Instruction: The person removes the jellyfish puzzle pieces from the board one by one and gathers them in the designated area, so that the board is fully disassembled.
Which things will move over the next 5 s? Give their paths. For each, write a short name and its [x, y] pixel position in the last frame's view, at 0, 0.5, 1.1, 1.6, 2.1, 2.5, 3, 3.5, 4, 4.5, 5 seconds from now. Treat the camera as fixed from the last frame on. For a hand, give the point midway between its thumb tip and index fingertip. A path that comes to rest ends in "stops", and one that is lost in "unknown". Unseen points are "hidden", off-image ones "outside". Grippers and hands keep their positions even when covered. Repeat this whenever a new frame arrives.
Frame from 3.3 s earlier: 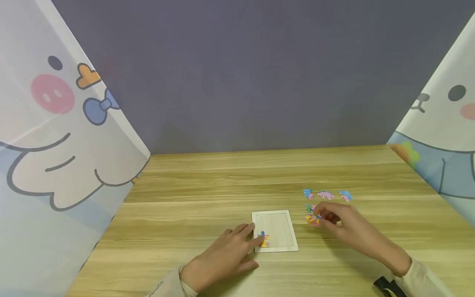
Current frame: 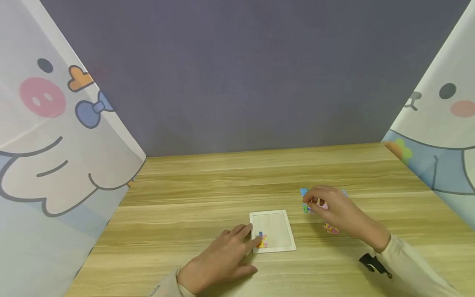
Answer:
yellow puzzle corner piece with blue tab: [262, 242] [262, 242] [262, 242] [261, 243] [255, 249] [254, 250] [254, 249] [256, 250] [266, 240] [280, 229] [296, 219]
left hand: [260, 259] [262, 260] [260, 260] [256, 256] [251, 248] stops
right hand: [309, 207] [279, 218] [262, 250] [261, 248] [257, 254] [258, 252] [256, 250] [258, 250] [266, 241] [285, 230] [301, 218]

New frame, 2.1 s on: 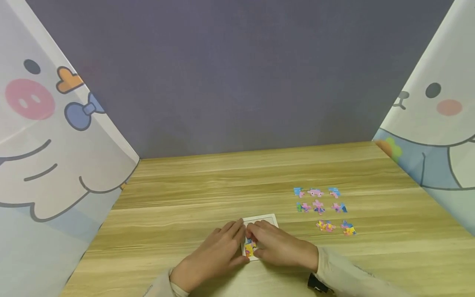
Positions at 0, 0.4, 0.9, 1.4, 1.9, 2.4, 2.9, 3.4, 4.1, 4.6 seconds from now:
yellow puzzle corner piece with blue tab: [250, 249] [250, 249] [250, 249] [251, 249] [261, 240] [275, 228] [291, 217] [301, 212] [304, 220] [304, 223]
right hand: [252, 254] [253, 252] [251, 249] [254, 249] [261, 241] [279, 229] [295, 216] [306, 211] [309, 218] [307, 221]

